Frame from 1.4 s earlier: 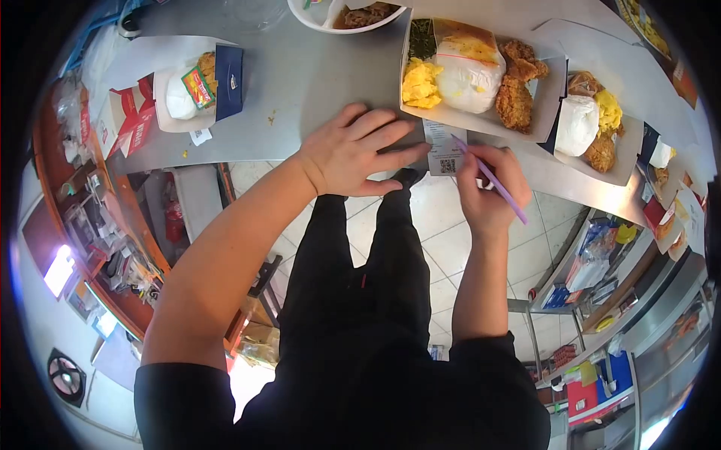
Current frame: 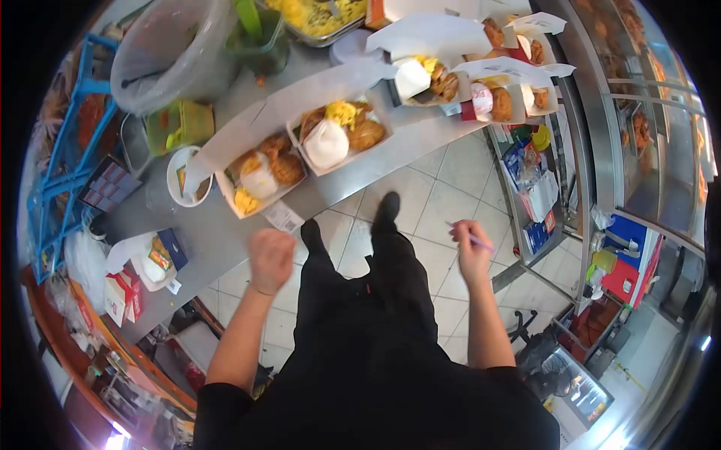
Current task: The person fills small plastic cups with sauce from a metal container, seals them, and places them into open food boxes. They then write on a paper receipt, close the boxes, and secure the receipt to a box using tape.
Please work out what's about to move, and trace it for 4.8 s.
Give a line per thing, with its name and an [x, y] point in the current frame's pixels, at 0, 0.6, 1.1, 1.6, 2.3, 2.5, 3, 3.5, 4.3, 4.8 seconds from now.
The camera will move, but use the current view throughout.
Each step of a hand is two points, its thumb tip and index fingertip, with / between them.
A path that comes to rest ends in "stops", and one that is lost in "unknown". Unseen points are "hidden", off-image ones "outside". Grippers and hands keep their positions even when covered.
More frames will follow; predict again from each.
purple pen: [471, 236] [493, 125] [468, 141] [460, 131] [464, 136] [466, 138] [522, 163] [450, 155] hidden hidden
left hand: [294, 242]/[294, 232] [449, 142]/[448, 113] [433, 151]/[444, 121] [429, 151]/[439, 126] [428, 151]/[440, 125] [430, 150]/[440, 125] [423, 187]/[429, 164] [412, 303]/[414, 301] [306, 370]/[312, 360] [160, 404]/[159, 402]
right hand: [454, 222]/[452, 221] [475, 122]/[487, 117] [451, 140]/[459, 131] [446, 122]/[451, 118] [450, 125]/[453, 123] [452, 131]/[454, 125] [510, 157]/[509, 149] [455, 169]/[430, 160] [208, 258]/[203, 228] [145, 389]/[140, 382]

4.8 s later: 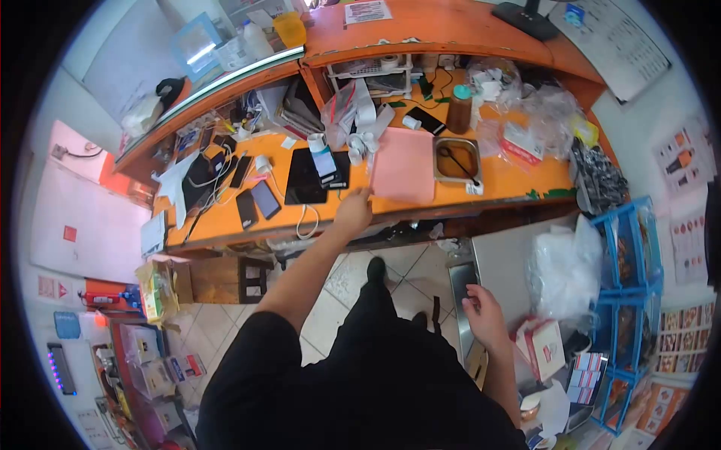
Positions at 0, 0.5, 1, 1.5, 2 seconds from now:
long strip of printed receipt paper: [364, 121] [370, 112] [311, 130] [320, 272] [262, 328]
left hand: [371, 200]/[372, 193] [380, 150]/[387, 140] [144, 106]/[150, 95] [67, 351]/[66, 348] [93, 411]/[90, 409]
right hand: [465, 302]/[470, 289] [416, 208]/[427, 200] [305, 201]/[304, 197] [270, 327]/[270, 324] [201, 401]/[201, 399]

